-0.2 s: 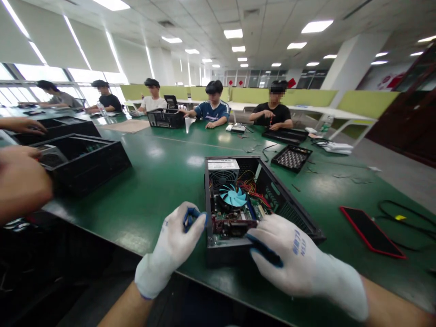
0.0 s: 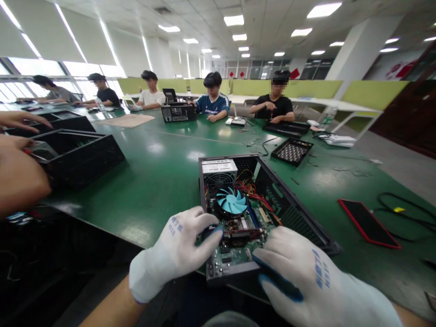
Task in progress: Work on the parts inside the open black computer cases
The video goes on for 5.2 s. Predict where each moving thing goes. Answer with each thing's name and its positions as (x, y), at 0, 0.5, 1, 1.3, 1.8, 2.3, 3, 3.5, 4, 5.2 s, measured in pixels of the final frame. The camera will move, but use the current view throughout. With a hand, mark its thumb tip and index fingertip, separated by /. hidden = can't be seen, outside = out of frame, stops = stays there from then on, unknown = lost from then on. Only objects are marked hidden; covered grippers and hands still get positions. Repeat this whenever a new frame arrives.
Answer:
open black computer case with green motherboard: (251, 218) (246, 229) (250, 235) stops
CPU cooler with turquoise fan: (232, 201) (232, 201) (228, 211) (240, 206) (249, 188) (253, 188) (257, 187) (261, 186) stops
left hand: (218, 230)/(218, 227) (210, 250)/(208, 258) (209, 248)/(206, 257) (210, 248)/(206, 258) (208, 247)/(206, 256) (204, 242)/(201, 252) (230, 221)/(233, 209) (224, 222)/(227, 212) (226, 217)/(226, 214) (225, 218)/(226, 212)
right hand: (267, 276)/(252, 261) (257, 282)/(245, 261) (242, 225)/(239, 226) (254, 222)/(254, 222) (256, 195)/(257, 195) (260, 203)/(264, 199) (256, 198)/(259, 198) stops

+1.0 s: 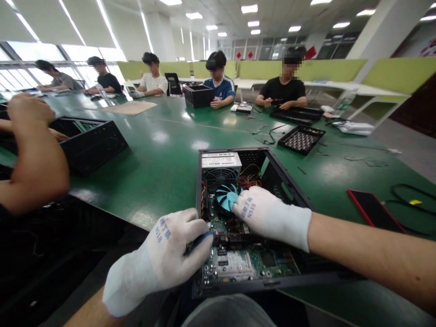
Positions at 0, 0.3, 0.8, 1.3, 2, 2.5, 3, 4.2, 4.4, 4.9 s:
CPU cooler with turquoise fan: (230, 199) (242, 194) (252, 176) (257, 176) (261, 175) (265, 173) stops
left hand: (209, 233)/(206, 242) (209, 233)/(205, 243) (208, 232)/(205, 241) (204, 228)/(201, 237) (232, 208)/(235, 197) (226, 210)/(229, 200) (228, 205)/(228, 201) (227, 206)/(228, 200) (228, 208)/(228, 200) (227, 211)/(229, 200)
right hand: (243, 213)/(240, 214) (256, 210)/(256, 210) (259, 184)/(260, 183) (263, 191)/(268, 187) (259, 186)/(262, 186) (260, 189)/(261, 187) stops

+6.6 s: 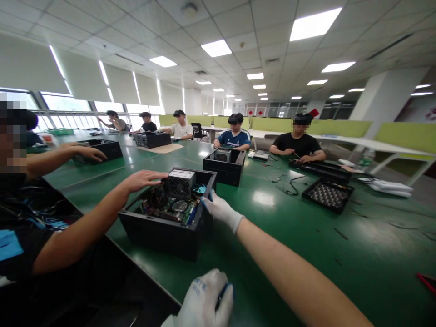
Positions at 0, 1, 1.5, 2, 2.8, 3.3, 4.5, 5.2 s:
open black computer case with green motherboard: (170, 212) (129, 183) stops
open black computer case with dark motherboard and green tag: (225, 165) (223, 167) (223, 168) (233, 190) (283, 251) (307, 294) (315, 304) (317, 302)
CPU cooler with dark blue fan: hidden hidden hidden hidden (264, 235) (264, 235) (266, 256) (297, 242)
right hand: (204, 199)/(206, 195) (226, 172)/(228, 167) (226, 171)/(228, 166) (233, 192)/(241, 189) (316, 318)/(319, 309) outside (279, 282)/(272, 274) (303, 250)/(299, 248)

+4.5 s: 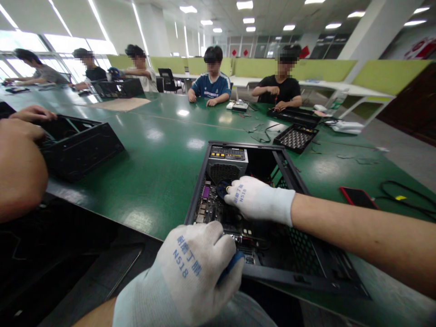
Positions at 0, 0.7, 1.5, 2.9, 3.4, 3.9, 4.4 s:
CPU cooler with dark blue fan: (225, 192) (255, 177) (270, 179) (275, 178) stops
left hand: (237, 256)/(226, 263) (237, 255)/(226, 264) (239, 227)/(240, 227) (226, 200)/(227, 195) stops
right hand: (237, 208)/(233, 204) (260, 183)/(258, 182) (266, 178)/(266, 178) (266, 183)/(265, 177) stops

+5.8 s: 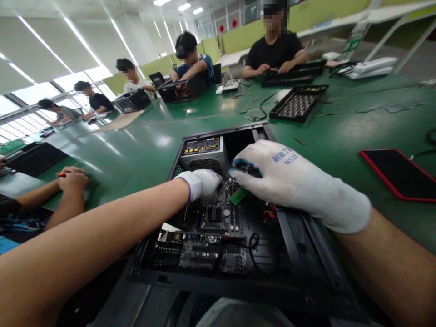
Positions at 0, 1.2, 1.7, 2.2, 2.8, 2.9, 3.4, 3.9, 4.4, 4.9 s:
open black computer case with dark motherboard and green tag: (229, 218) (231, 205) (139, 184) (85, 171) stops
right hand: (233, 173)/(237, 166) (291, 191)/(292, 166) unknown

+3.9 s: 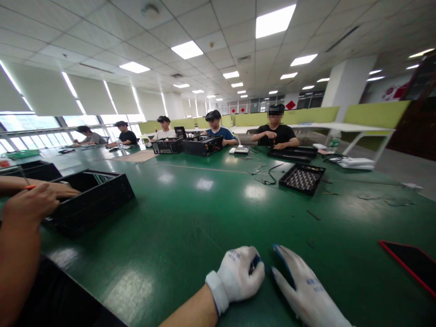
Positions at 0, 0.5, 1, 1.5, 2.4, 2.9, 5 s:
open black computer case with red graphics card: (202, 145) (202, 145) (202, 145) (202, 145) (194, 166) (196, 174) (268, 323)
left hand: (261, 263)/(258, 266) (259, 261)/(255, 265) (255, 258)/(256, 259) (236, 232)/(239, 230) (201, 168)/(198, 164) (204, 179)/(202, 173) outside

